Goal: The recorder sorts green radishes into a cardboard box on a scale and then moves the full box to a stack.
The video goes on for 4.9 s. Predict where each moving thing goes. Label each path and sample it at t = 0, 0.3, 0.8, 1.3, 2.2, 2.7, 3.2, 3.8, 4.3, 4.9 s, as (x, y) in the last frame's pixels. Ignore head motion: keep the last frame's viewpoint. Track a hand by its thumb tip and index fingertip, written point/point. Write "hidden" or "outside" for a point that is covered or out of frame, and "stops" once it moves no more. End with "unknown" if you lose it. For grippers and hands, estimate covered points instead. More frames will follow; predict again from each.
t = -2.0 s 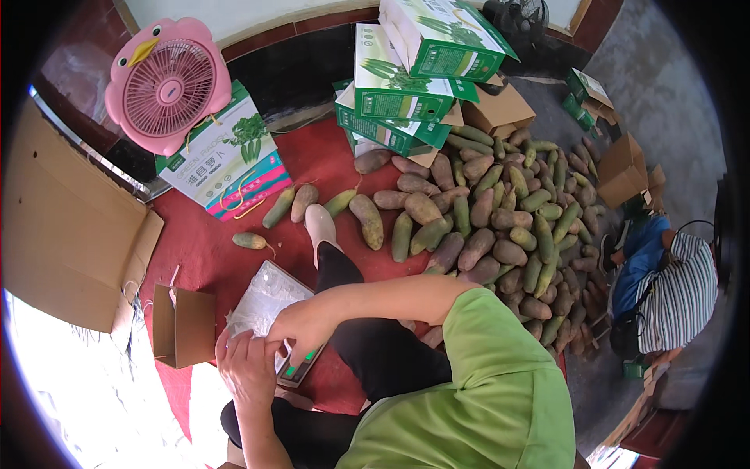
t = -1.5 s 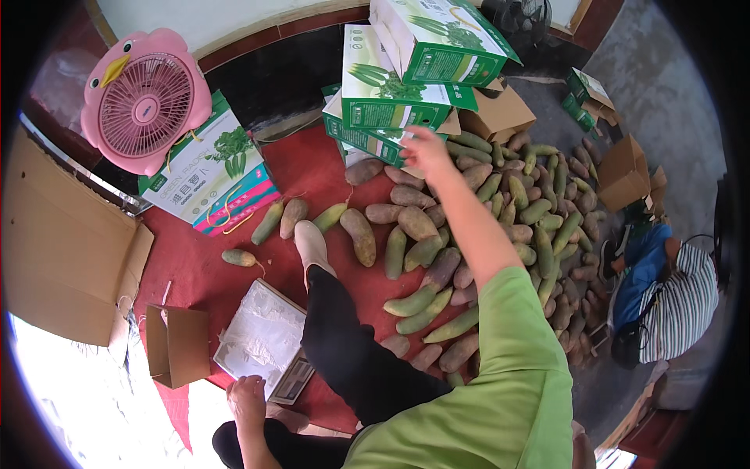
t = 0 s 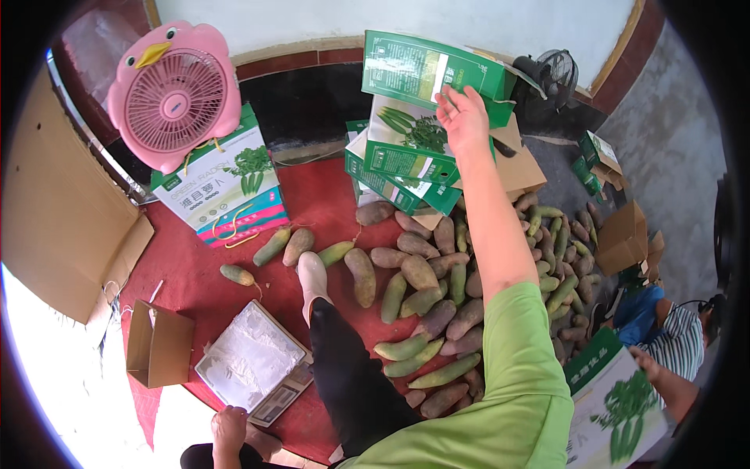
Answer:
green and white cardboard gift box: (439, 74) (389, 69) (159, 309) (182, 390) (199, 383) (211, 387) (216, 366) (215, 364) (219, 363) (212, 367)
left hand: (246, 416)/(244, 416) (244, 418)/(242, 416) (202, 425)/(197, 416) (182, 438)/(149, 432) (199, 431)/(195, 429) (203, 425)/(201, 423) (200, 425)/(196, 423) (195, 423)/(191, 423) (192, 423)/(188, 423) (197, 426)/(194, 424)
right hand: (452, 90)/(466, 89) (414, 77)/(430, 58) (188, 211)/(188, 198) (242, 344)/(236, 334) (225, 377)/(225, 366) (255, 381)/(252, 366) (385, 360)/(385, 355) (419, 382)/(420, 382) (454, 383)/(456, 375) (443, 379)/(445, 371)

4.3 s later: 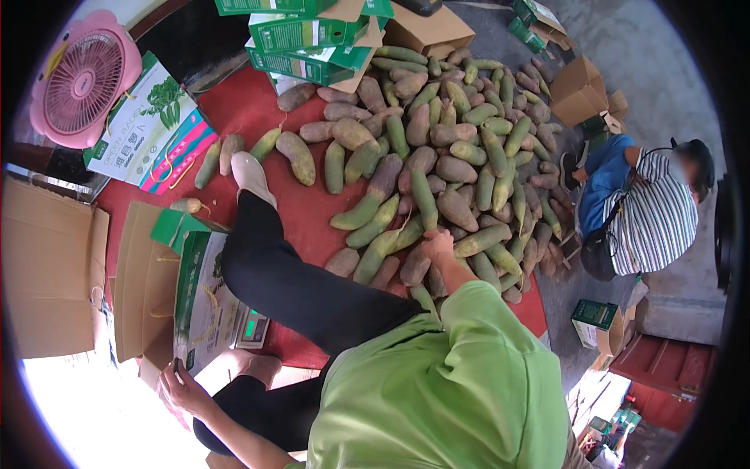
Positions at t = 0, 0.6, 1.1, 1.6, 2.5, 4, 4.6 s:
green and white cardboard gift box: (178, 287) (172, 293) (167, 300) (161, 321) (168, 300) (173, 289) (166, 294)
slender green radish: (423, 197) (421, 197) (379, 251) (337, 152) hidden hidden hidden
yellow-green radish with a long root: hidden hidden hidden hidden hidden (473, 211) (447, 207)
left hand: (175, 364)/(172, 366) (180, 365)/(176, 364) (185, 365)/(182, 361) (190, 367)/(188, 361) (185, 368)/(182, 357) stops
right hand: (426, 243)/(426, 235) (415, 243)/(415, 235) (404, 223)/(404, 218) (384, 116)/(382, 106) (159, 331)/(157, 327) (425, 202)/(425, 201) (440, 186)/(444, 187)

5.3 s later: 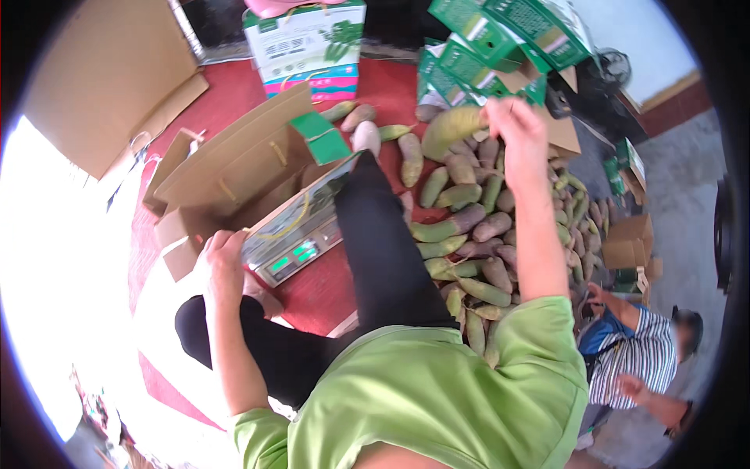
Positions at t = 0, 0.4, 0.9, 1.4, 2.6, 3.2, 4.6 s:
green and white cardboard gift box: (258, 188) (249, 191) (261, 175) (266, 179) (263, 183) (262, 183) (269, 177)
yellow-green radish with a long root: (451, 130) (234, 157) hidden hidden hidden hidden hidden
left hand: (236, 248)/(244, 235) (243, 252)/(249, 236) (238, 253)/(248, 236) (229, 247)/(235, 235) (213, 241)/(212, 233) (241, 246)/(242, 238) (227, 244)/(233, 231)
right hand: (490, 102)/(490, 119) (222, 90)/(228, 101) (181, 217)/(187, 217) (366, 155)/(364, 155) (485, 311)/(502, 297) (488, 303)/(492, 288) (419, 176)/(424, 166)

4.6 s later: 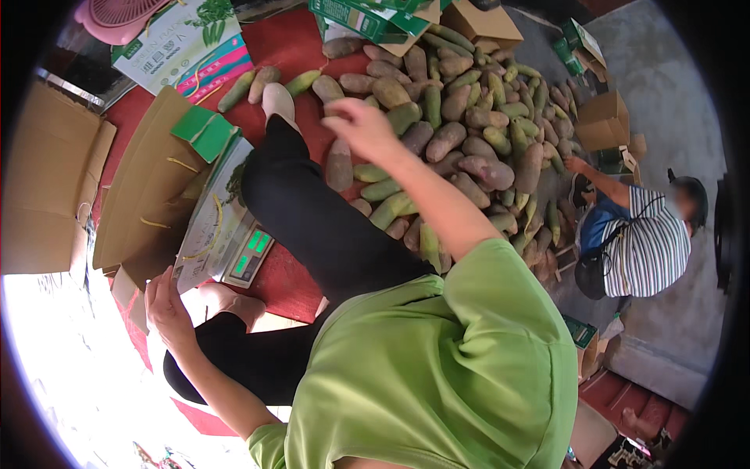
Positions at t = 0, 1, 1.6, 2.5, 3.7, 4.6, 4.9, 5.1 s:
green and white cardboard gift box: (176, 199) (176, 200) (166, 214) (177, 194) (180, 198) (171, 199) (163, 212) (159, 219)
pale green radish: (430, 244) (429, 237) (334, 82) hidden hidden hidden hidden hidden
thick green radish: (390, 209) (390, 209) (390, 209) (390, 209) (390, 209) (399, 215) (397, 189) (377, 131)
left hand: (169, 284)/(168, 269) (169, 283)/(168, 270) (181, 287)/(178, 269) (168, 284)/(167, 269) (163, 287)/(161, 275) (181, 285)/(178, 270) stops
right hand: (329, 122)/(332, 108) (419, 250)/(433, 231) (362, 97)/(363, 56) (255, 140)/(253, 119) (406, 208)/(406, 191) (404, 233)/(402, 209) (410, 193)/(402, 172) (410, 133)/(405, 103)

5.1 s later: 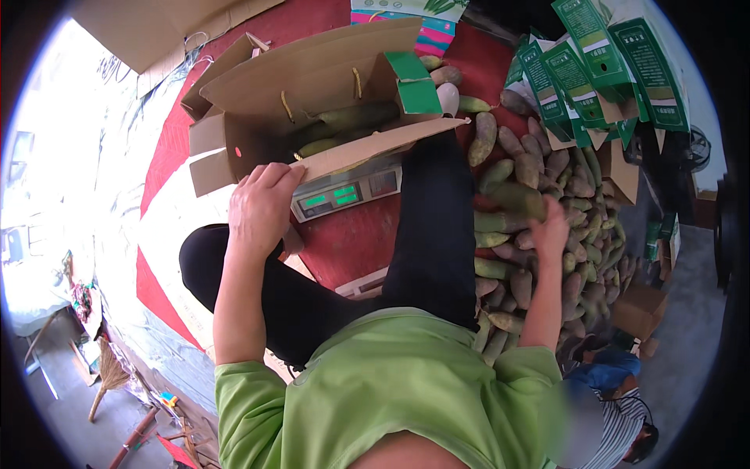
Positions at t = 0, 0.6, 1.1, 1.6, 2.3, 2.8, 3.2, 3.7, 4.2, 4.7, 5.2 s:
green and white cardboard gift box: (322, 111) (314, 120) (343, 117) (348, 107) (338, 120) (323, 112) (316, 123) (316, 137) (322, 145) (335, 130) (338, 138)
thick green radish: (516, 199) (345, 82) hidden hidden (315, 136) (315, 136) (315, 136) hidden hidden hidden hidden
stout brownish radish: (476, 290) (476, 290) (476, 290) (476, 290) hidden hidden (519, 159) (326, 106) (352, 131) stops
left hand: (290, 189)/(298, 169) (288, 183)/(303, 163) (281, 173)/(291, 159) (268, 166)/(278, 153) (278, 178)/(287, 163) (291, 193)/(298, 173) (291, 187)/(300, 169) (290, 181)/(300, 164) (289, 177)/(295, 163) (272, 161)/(270, 146) (267, 163)/(264, 149)
right hand: (532, 219)/(546, 197) (383, 100)/(394, 55) (504, 177)/(510, 166) (468, 281)/(473, 280) (435, 276)/(435, 265) (474, 269)/(477, 254) (529, 188)/(547, 164) (368, 103)/(360, 56) (411, 96)/(411, 59) (499, 224)/(503, 215) (462, 269)/(466, 256)

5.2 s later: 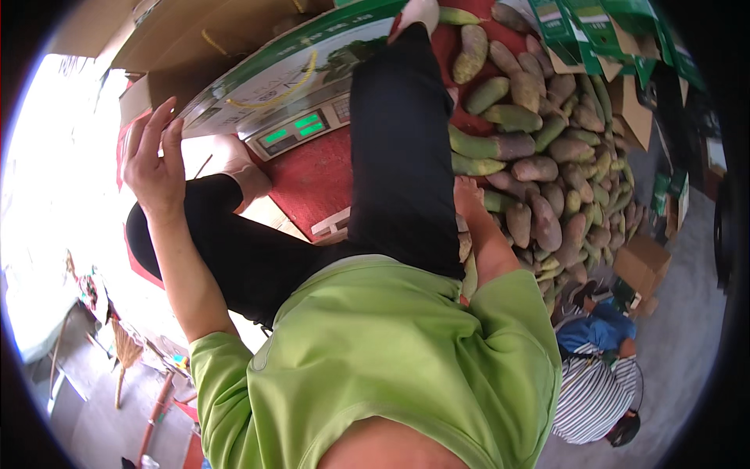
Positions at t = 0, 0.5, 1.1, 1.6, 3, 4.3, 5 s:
green and white cardboard gift box: (258, 64) (259, 60) (227, 59) (213, 73) (213, 66) (221, 38) (223, 47)
tapered green radish: (492, 200) (492, 200) (480, 177) (515, 179) (220, 69) (220, 69) hidden
left hand: (178, 116)/(172, 103) (187, 116)/(175, 102) (202, 131)/(186, 127) (198, 128)/(184, 122) (199, 121)/(187, 118) (204, 114)/(188, 91) (203, 106)/(208, 103)
right hand: (453, 198)/(456, 182) (456, 197)/(455, 188) (478, 187)/(481, 170) (531, 171)/(541, 166) outside outside outside

